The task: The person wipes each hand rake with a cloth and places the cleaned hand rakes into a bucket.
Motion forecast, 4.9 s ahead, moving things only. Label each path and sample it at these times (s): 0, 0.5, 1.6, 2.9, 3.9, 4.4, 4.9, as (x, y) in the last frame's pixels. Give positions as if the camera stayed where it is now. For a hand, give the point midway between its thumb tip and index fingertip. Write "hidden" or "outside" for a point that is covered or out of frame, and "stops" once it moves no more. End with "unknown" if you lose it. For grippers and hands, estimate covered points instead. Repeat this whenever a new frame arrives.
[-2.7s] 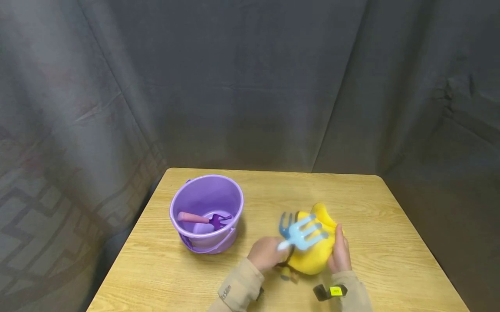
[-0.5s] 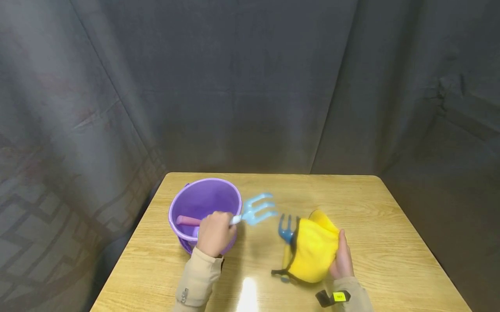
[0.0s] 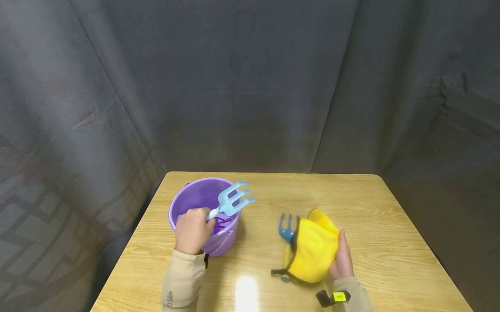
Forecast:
light blue hand rake: (216, 211) (202, 210) (210, 228) (208, 228) (204, 227) stops
left hand: (210, 223) (197, 222) (206, 226) (211, 224) (263, 225) (276, 237) (288, 251)
right hand: (341, 231) (341, 231) (341, 232) (336, 242) (343, 242) stops

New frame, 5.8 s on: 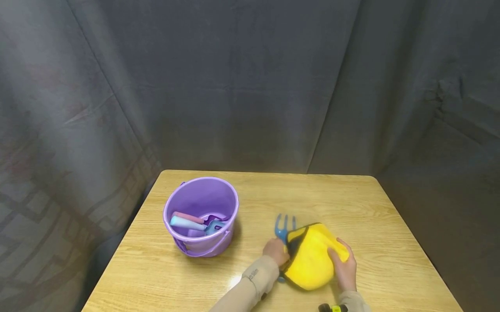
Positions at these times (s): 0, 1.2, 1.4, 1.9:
blue hand rake with yellow handle: (284, 243) (275, 233) (271, 230) hidden
left hand: (290, 256) (275, 236) (273, 237) unknown

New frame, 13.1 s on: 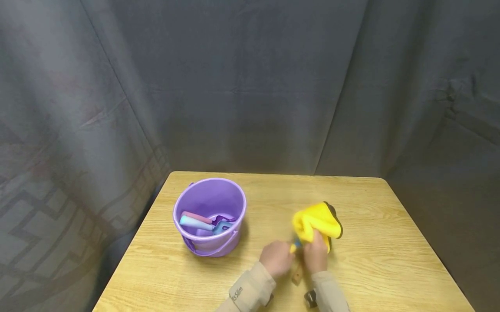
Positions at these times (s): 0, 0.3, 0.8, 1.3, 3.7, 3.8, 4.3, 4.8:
yellow cloth: (316, 223) (316, 224) (324, 230) (328, 233) hidden (312, 240) (321, 236) (326, 234)
blue hand rake with yellow handle: (295, 246) (294, 248) (286, 249) (278, 243) (293, 246) (292, 249) (289, 252) (282, 248)
left hand: (294, 260) (294, 261) (286, 263) (280, 256) (294, 260) (294, 262) (291, 267) (284, 260)
right hand: (313, 239) (322, 235) (342, 226) (353, 224) unknown

